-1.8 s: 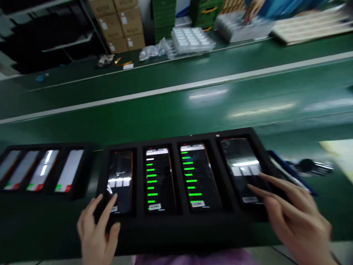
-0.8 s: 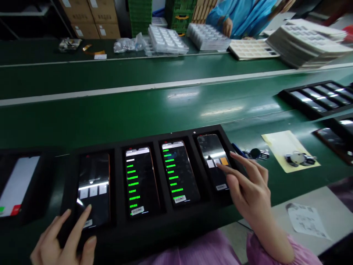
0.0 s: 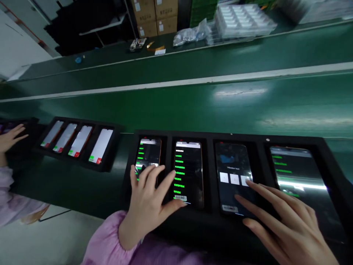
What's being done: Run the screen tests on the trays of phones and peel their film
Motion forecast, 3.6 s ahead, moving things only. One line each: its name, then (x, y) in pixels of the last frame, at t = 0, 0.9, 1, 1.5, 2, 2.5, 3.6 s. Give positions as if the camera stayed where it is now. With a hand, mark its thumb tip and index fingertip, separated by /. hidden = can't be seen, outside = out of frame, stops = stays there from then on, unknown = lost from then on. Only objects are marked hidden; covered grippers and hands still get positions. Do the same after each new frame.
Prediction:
left hand: (180, 198)/(173, 173) (193, 215)/(184, 186) (195, 217)/(184, 187) (191, 211)/(185, 188) (182, 207)/(183, 189) (183, 206)/(182, 189) (158, 199)/(155, 180)
right hand: (245, 219)/(238, 199) (247, 214)/(238, 199) (248, 214)/(238, 198) (242, 205)/(235, 189) outside/(351, 207) outside/(336, 215) (266, 219)/(251, 197)

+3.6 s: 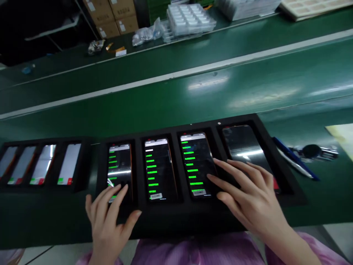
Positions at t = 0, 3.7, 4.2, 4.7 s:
orange-edged smartphone: (160, 170) (121, 164) (157, 171) (157, 171)
orange-edged smartphone: (199, 165) (297, 139) (199, 165) (199, 165)
left hand: (134, 204)/(127, 186) (87, 130)/(95, 115) (147, 145)/(144, 131) (121, 188)/(118, 179)
right hand: (221, 194)/(211, 178) (294, 94)/(269, 76) (217, 131)/(207, 123) (313, 193)/(269, 185)

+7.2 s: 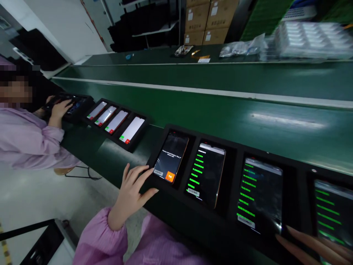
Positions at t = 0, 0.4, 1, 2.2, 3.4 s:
left hand: (153, 185)/(152, 170) (153, 187)/(155, 169) (191, 154)/(193, 148) (170, 151)/(173, 142) (196, 163)/(201, 153)

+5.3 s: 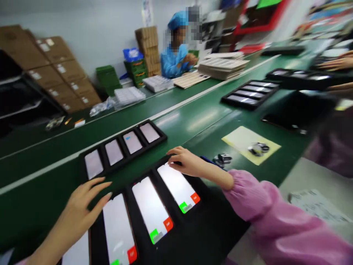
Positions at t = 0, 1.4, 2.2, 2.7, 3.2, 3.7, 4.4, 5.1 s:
black foam phone tray: (137, 221) (129, 226) stops
clear screen film: (178, 185) (178, 185) (173, 193) (165, 183) (160, 169) (158, 168) (162, 168) (162, 165)
left hand: (107, 198)/(110, 187) (161, 227)/(171, 224) unknown

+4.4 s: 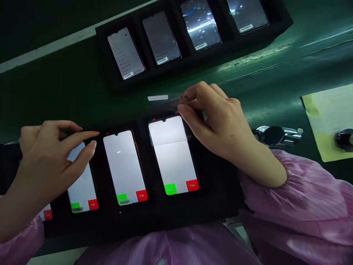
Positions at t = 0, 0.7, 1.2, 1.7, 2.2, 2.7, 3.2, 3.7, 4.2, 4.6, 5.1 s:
clear screen film: (167, 116) (168, 111) (172, 123) (157, 154) stops
clear screen film: (125, 168) (125, 168) (125, 168) (125, 168) (123, 160) (122, 136) (128, 150) (131, 159) (102, 168) stops
clear screen film: (82, 180) (82, 180) (82, 180) (82, 180) (82, 180) (82, 180) (82, 180) (82, 180) (82, 180) (83, 174) (72, 149)
left hand: (91, 141)/(97, 136) (102, 144)/(102, 145) (99, 214)/(107, 212) (66, 236)/(88, 234) (66, 154)/(75, 147) (70, 148)/(76, 144) (62, 180)/(64, 182) (68, 225)/(74, 231) (20, 221)/(27, 225) (32, 166)/(40, 158) (37, 159)/(43, 151)
right hand: (184, 108)/(182, 109) (184, 106)/(188, 107) (186, 119)/(189, 121) (150, 226)/(142, 224) (128, 158)/(130, 162) (120, 131)/(124, 131) (131, 156)/(131, 155) (131, 175)/(124, 154) unknown

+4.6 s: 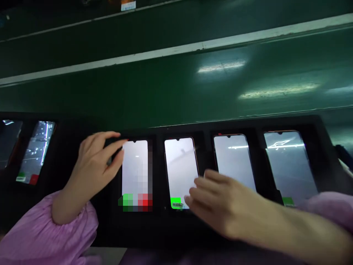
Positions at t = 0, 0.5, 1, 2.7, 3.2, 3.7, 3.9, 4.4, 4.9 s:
clear screen film: (182, 171) (181, 142) (181, 142) (129, 170) (123, 133) (125, 132) (125, 136) (124, 146) (125, 185)
left hand: (122, 152)/(130, 146) (124, 146)/(126, 139) (125, 159)/(126, 159) (102, 163)/(105, 155) (104, 160)/(107, 150) (103, 164)/(108, 151) (103, 171)/(110, 158) (127, 211)/(129, 194) (99, 224)/(106, 208)
right hand: (195, 193)/(199, 202) (194, 132)/(195, 132) (194, 134)/(198, 133) unknown

